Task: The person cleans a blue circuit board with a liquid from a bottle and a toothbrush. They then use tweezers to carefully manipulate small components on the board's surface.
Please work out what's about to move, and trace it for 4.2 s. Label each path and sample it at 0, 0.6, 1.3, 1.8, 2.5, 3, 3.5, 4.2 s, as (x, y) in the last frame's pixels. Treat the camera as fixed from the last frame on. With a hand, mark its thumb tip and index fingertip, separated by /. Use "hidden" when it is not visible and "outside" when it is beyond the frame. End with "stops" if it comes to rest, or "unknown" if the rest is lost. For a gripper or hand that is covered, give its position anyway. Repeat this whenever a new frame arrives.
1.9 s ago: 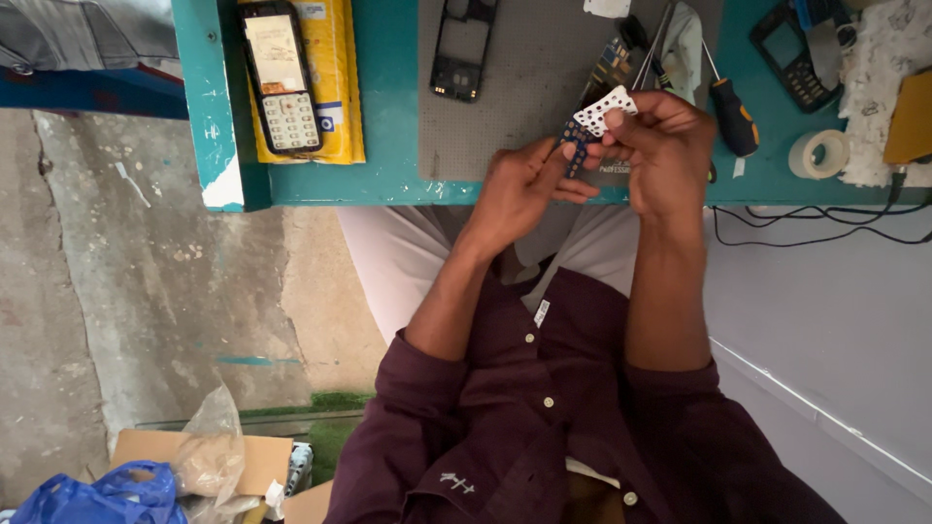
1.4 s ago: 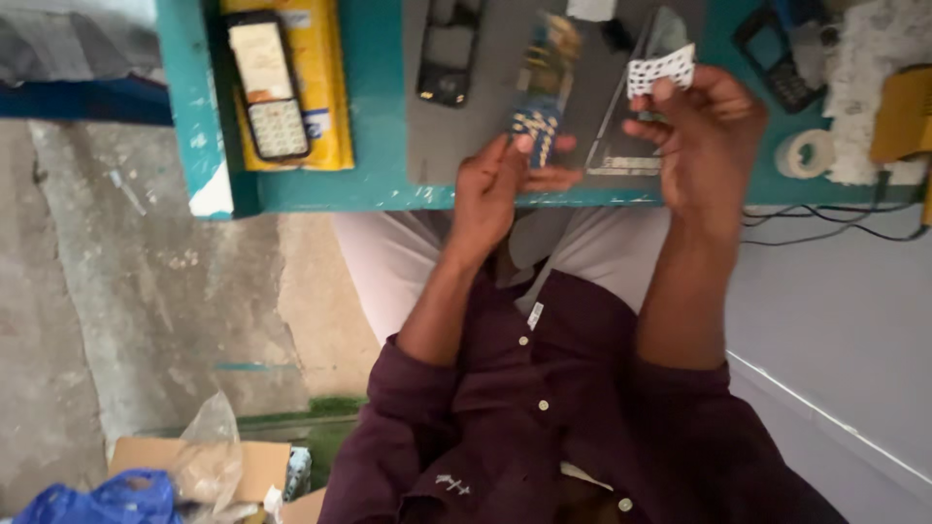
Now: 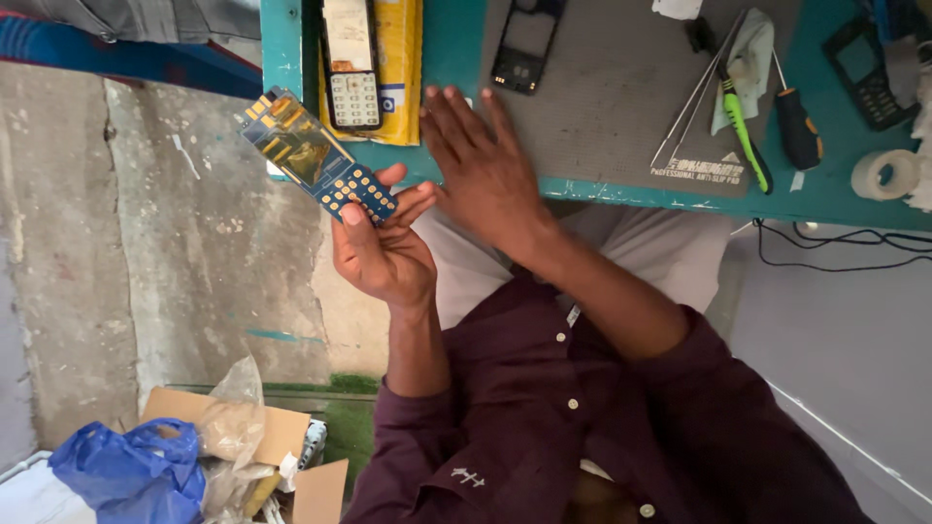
blue circuit board: (317, 156) (386, 135) (587, 75) (557, 72) (520, 74) (558, 71) (550, 72) (558, 69)
clear plastic spray bottle: hidden hidden outside outside (731, 201) (758, 108) (722, 106) (623, 209)
left hand: (343, 212)/(360, 173) (405, 193)/(419, 161) (545, 110)/(582, 77) (538, 121)/(559, 69) (515, 128)/(526, 78) (554, 123)/(561, 70) (550, 125)/(557, 74) (553, 119)/(568, 68)
right hand: (424, 186)/(426, 113) (459, 198)/(451, 150) (709, 16)/outside outside (723, 228)/outside (688, 92)/(892, 70) (659, 114)/(855, 75) (588, 206)/(626, 98)

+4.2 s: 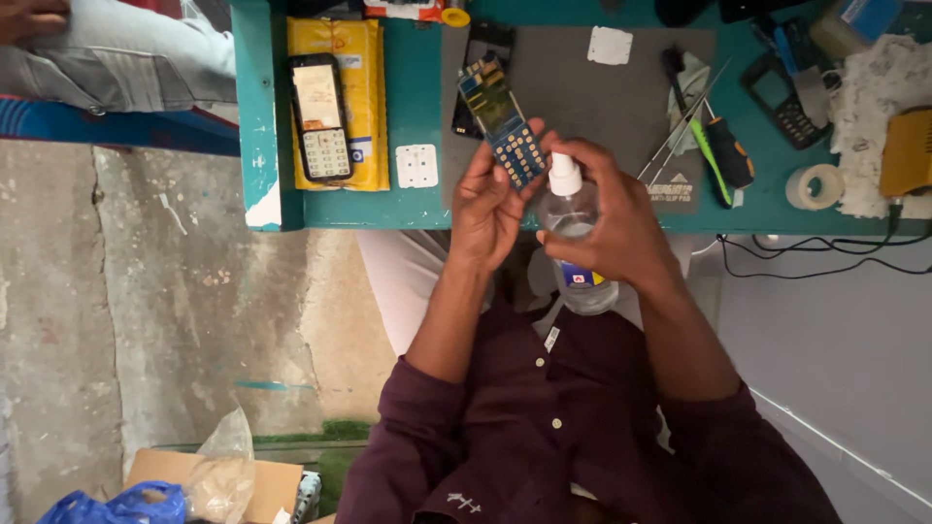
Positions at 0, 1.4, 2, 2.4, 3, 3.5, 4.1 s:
clear plastic spray bottle: (575, 240) (555, 250) (553, 247) (598, 220) (633, 36) (623, 50) (623, 50)
green and black toothbrush: (699, 128) (699, 128) (699, 128) (699, 128) (699, 128) (696, 105) (685, 117)
left hand: (502, 167)/(512, 123) (486, 159)/(507, 121) (484, 158)/(507, 120) (481, 158)/(505, 121) (487, 168)/(503, 126) stops
right hand: (542, 239)/(559, 145) (520, 243)/(520, 163) (520, 242)/(518, 158) (563, 210)/(628, 128) (576, 68)/outside (689, 129)/(692, 127) (692, 136)/(695, 123)

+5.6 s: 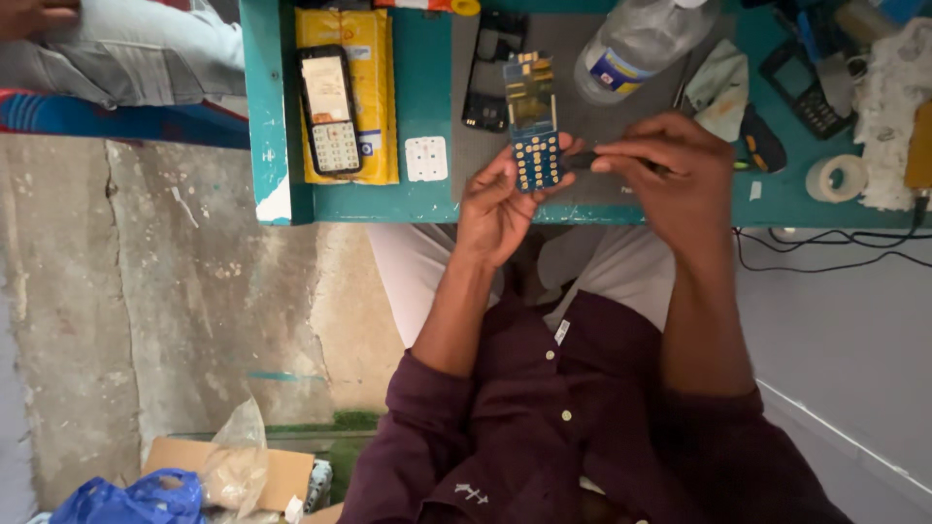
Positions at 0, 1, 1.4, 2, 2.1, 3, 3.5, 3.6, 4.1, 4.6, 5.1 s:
blue circuit board: (533, 122) (541, 120) (542, 125) (540, 118) (539, 119) (551, 126) (553, 125) (554, 123) (550, 127) (546, 130) (509, 117)
green and black toothbrush: (648, 163) (606, 127) (638, 112) (601, 159) (634, 141) (625, 141) (653, 111) (655, 112) (628, 124) (616, 146) (618, 176)
left hand: (507, 156)/(545, 136) (495, 146)/(532, 159) (496, 150)/(534, 153) (493, 144)/(525, 151) (494, 149)/(528, 155) (500, 143)/(538, 156) (502, 142)/(541, 160) (500, 140)/(540, 157) (502, 143)/(537, 154) (501, 150)/(536, 160) (513, 164)/(534, 125)
right hand: (597, 159)/(603, 137) (533, 159)/(529, 161) (550, 135)/(536, 136) (546, 156)/(539, 154) (569, 133)/(565, 129) (558, 170)/(551, 181) (567, 147)/(565, 154) (564, 161)/(558, 164) (556, 150)/(544, 155) (552, 143)/(542, 147) (570, 170)/(575, 145)

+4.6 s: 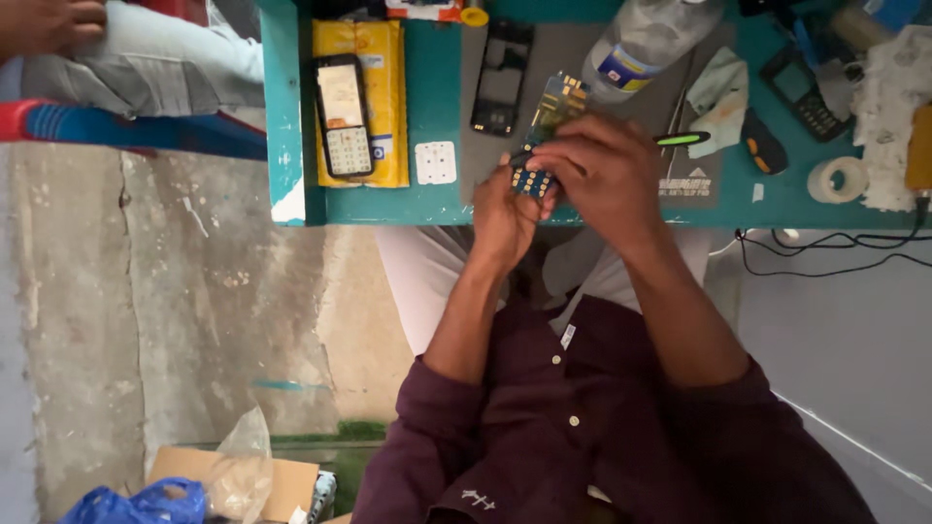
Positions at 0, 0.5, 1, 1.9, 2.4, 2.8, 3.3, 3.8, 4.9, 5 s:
blue circuit board: (550, 134) (514, 121) (523, 184) (513, 188) (511, 185) (509, 187) (509, 183) (504, 180) (513, 183) (513, 179)
green and black toothbrush: (619, 146) (620, 176) (630, 201) (620, 166) (619, 156) (627, 164) (624, 151) (624, 167) (630, 155) (642, 141)
left hand: (506, 153)/(540, 163) (519, 165)/(539, 129) (550, 221)/(538, 153) (546, 208)/(511, 168) (544, 203)/(509, 166) (542, 205)/(502, 166) (539, 211)/(503, 164) (537, 203)/(497, 155) (539, 198)/(507, 157) (540, 200)/(509, 160)
right hand: (557, 144)/(548, 148) (574, 170)/(579, 147) (568, 217)/(579, 152) (551, 173)/(561, 161) (555, 162)/(556, 161) (558, 174)/(562, 167) (553, 180)/(560, 172) (565, 177)/(563, 176) (565, 162)/(566, 159) (569, 150)/(572, 145)

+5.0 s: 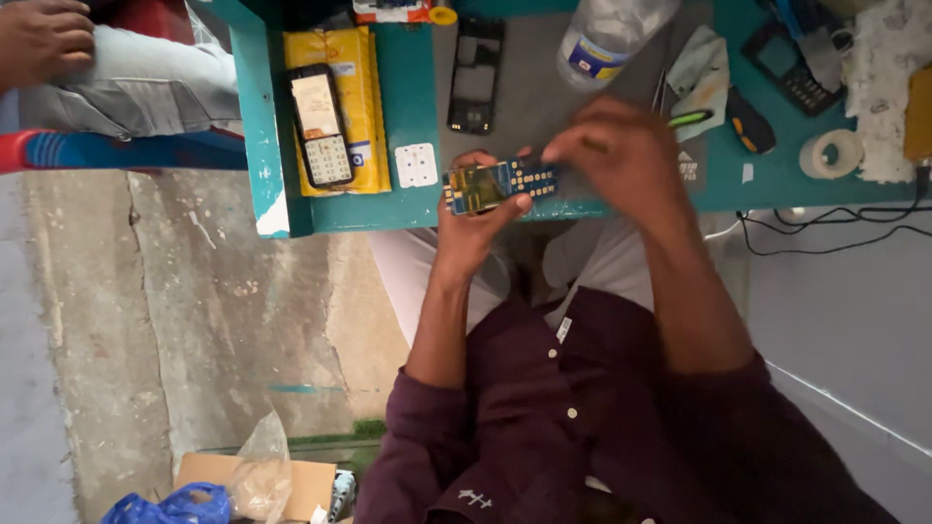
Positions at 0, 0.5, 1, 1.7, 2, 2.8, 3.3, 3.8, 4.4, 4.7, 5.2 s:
green and black toothbrush: (623, 138) (619, 133) (625, 126) (620, 136) (602, 142) (621, 122) (616, 140) (626, 139) (648, 127) (644, 146) (636, 141)
right hand: (550, 152)/(552, 147) (540, 159)/(539, 163) (551, 169)/(549, 174) (554, 187)/(555, 187) (554, 180)/(551, 191) (552, 176)/(554, 194) (561, 185)/(561, 191) (568, 191)/(568, 189) (583, 181)/(580, 185) (585, 182)/(583, 182) (571, 188)/(574, 176)

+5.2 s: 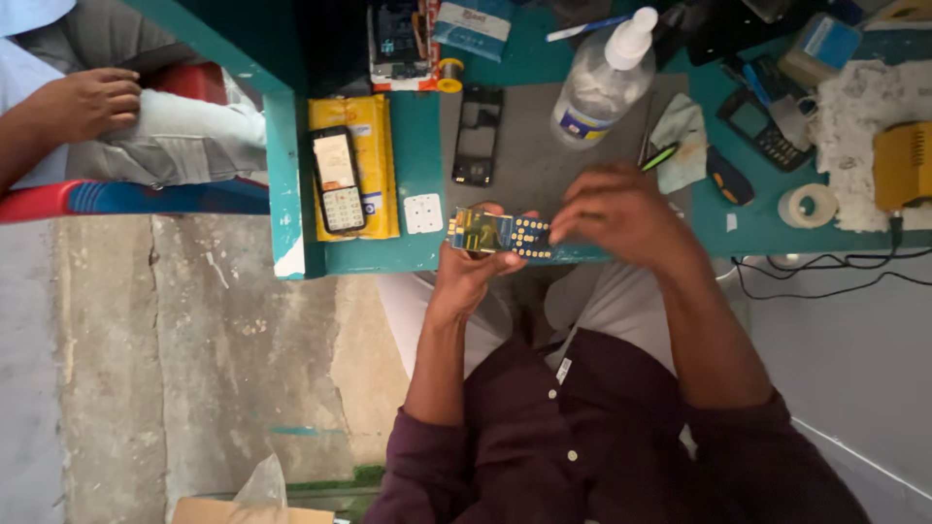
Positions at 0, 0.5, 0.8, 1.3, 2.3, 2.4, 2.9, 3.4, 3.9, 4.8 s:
blue circuit board: (499, 234) (502, 228) (520, 201) (525, 175) (531, 186) (533, 186) (533, 190) stops
clear plastic spray bottle: (603, 84) (603, 84) (589, 70) (605, 37) (595, 36) stops
green and black toothbrush: (615, 189) (660, 136) hidden hidden (663, 202) (649, 220) (648, 197) (650, 164) (620, 185) (647, 172)
metal tweezers: (644, 151) (644, 151) (631, 165) (615, 182) (657, 115) stops
left hand: (520, 256)/(499, 210) (524, 251)/(498, 207) (549, 229)/(519, 180) (555, 202)/(524, 152) (560, 210)/(530, 163) (559, 211)/(529, 164) (561, 213)/(532, 168) (564, 221)/(540, 171) (560, 218)/(536, 166) (556, 221)/(537, 166)
right hand: (559, 231)/(560, 221) (579, 155)/(665, 70) (560, 116)/(615, 57) (572, 78)/(643, 18) (629, 200)/(654, 165) (631, 199)/(627, 169) (596, 200)/(601, 179) (590, 175)/(591, 164) (579, 183)/(573, 176) (585, 192)/(589, 181)

